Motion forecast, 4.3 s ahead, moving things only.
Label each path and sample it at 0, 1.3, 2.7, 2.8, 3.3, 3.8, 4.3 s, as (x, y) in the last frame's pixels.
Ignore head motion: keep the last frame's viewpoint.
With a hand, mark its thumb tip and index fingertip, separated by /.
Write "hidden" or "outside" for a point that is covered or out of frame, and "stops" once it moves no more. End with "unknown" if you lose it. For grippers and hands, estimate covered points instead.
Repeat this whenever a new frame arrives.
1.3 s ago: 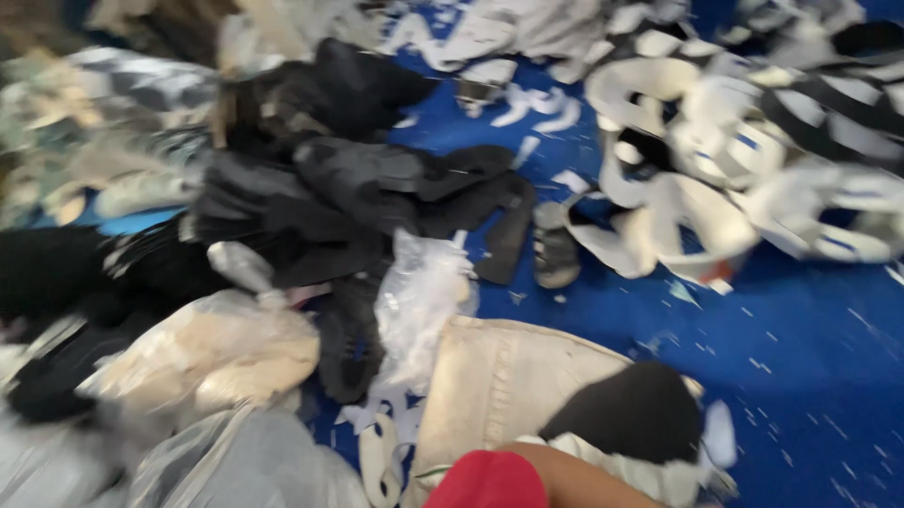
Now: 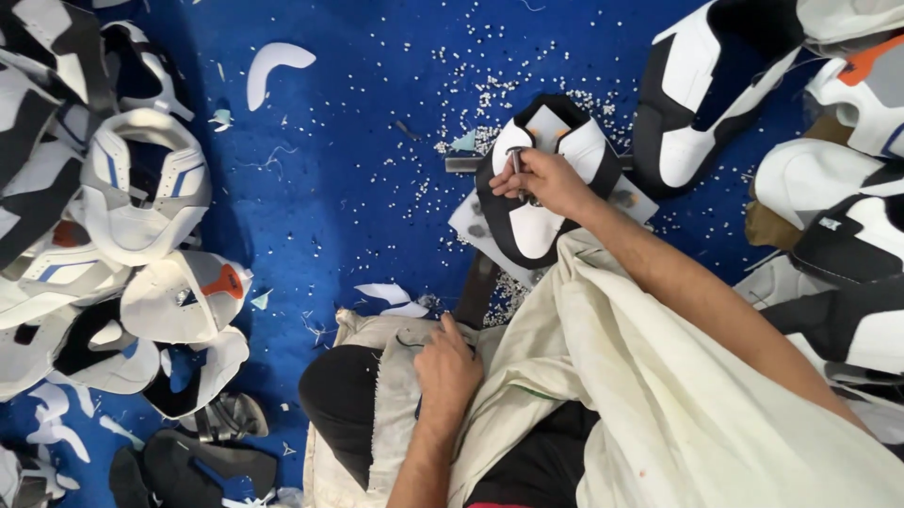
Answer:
flat metal bar with taped handle: (473, 299) (448, 301) (449, 325) (506, 229) (494, 236) (415, 394) (465, 293)
thin metal hole punch: (517, 169) (527, 165) (533, 147) (532, 148) (527, 155) (532, 135) (561, 110)
left hand: (477, 345)/(442, 317) (489, 359)/(460, 329) (502, 300)/(460, 286) (510, 290)/(481, 278) (507, 280)/(481, 271) (495, 306)/(473, 294) (479, 357)/(440, 345)
right hand: (512, 176)/(507, 177) (520, 173)/(514, 175) (528, 154)/(522, 157) (525, 168)/(514, 161) (530, 158)/(518, 146) (523, 144)/(521, 134) (560, 102)/(553, 107)

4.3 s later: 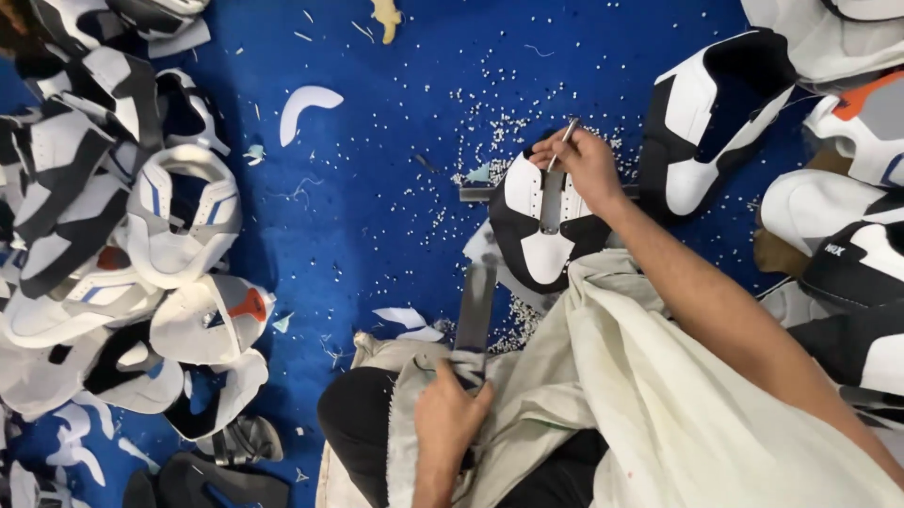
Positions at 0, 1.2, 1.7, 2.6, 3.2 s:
black and white shoe upper: (548, 212) (441, 280) (480, 273) (494, 259) (489, 273)
thin metal hole punch: (561, 145) (539, 215) (542, 237) (572, 199) (575, 219)
left hand: (490, 383)/(451, 371) (389, 316)/(377, 297) (434, 290)/(429, 267) (459, 295)/(435, 273) (441, 288)/(430, 273)
right hand: (560, 137)/(553, 142) (524, 230)/(509, 204) (528, 253)/(518, 248) (562, 211)/(566, 219) (561, 215)/(552, 225)

